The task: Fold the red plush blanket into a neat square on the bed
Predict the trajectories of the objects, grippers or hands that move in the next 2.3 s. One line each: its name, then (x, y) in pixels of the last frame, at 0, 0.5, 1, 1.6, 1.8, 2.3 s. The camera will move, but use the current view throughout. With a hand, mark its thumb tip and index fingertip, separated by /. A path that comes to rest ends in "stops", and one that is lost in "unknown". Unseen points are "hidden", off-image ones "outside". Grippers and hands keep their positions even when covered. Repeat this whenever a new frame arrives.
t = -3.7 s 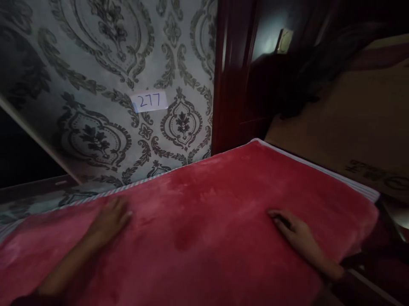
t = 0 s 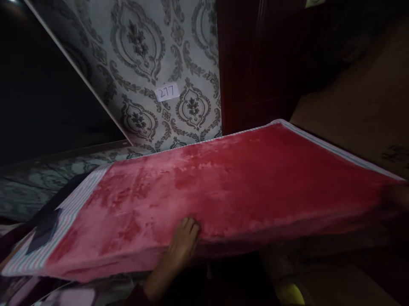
left hand: (198, 235)/(202, 233) (196, 238)/(198, 243) (191, 226)/(199, 210) (208, 179)/(209, 169) stops

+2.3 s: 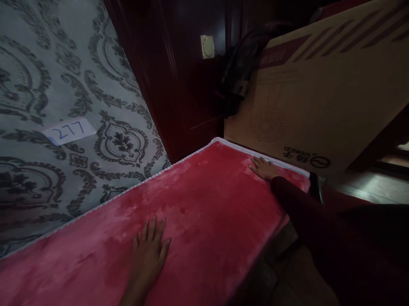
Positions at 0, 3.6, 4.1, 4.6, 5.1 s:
left hand: (164, 237)/(164, 221) outside outside (49, 283)/(58, 263) outside

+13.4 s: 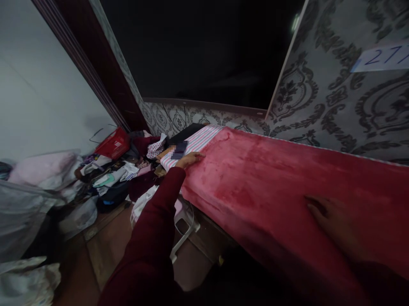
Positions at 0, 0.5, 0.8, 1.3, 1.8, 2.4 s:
red plush blanket: (294, 208) (299, 205) (308, 205) (350, 216) (358, 228) (357, 226)
left hand: (204, 161)/(204, 158) (202, 161)/(203, 157) (199, 157)/(202, 153) (196, 148)/(198, 146) (190, 140)/(194, 139) (190, 138)/(193, 140)
right hand: (308, 202)/(302, 197) (306, 201)/(301, 196) (305, 201)/(301, 196) (293, 201)/(292, 189) (287, 201)/(287, 188) (314, 198)/(302, 199)

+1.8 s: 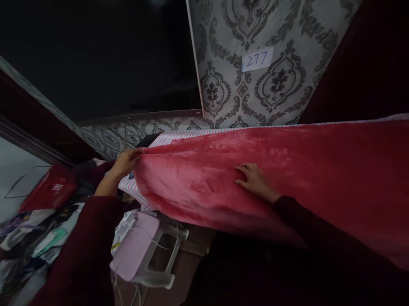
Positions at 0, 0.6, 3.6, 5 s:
red plush blanket: (275, 178) (273, 178) (295, 185) (295, 182)
right hand: (236, 179)/(234, 169) (247, 170)/(242, 173) (266, 134)/(261, 136) (374, 181)/(358, 163)

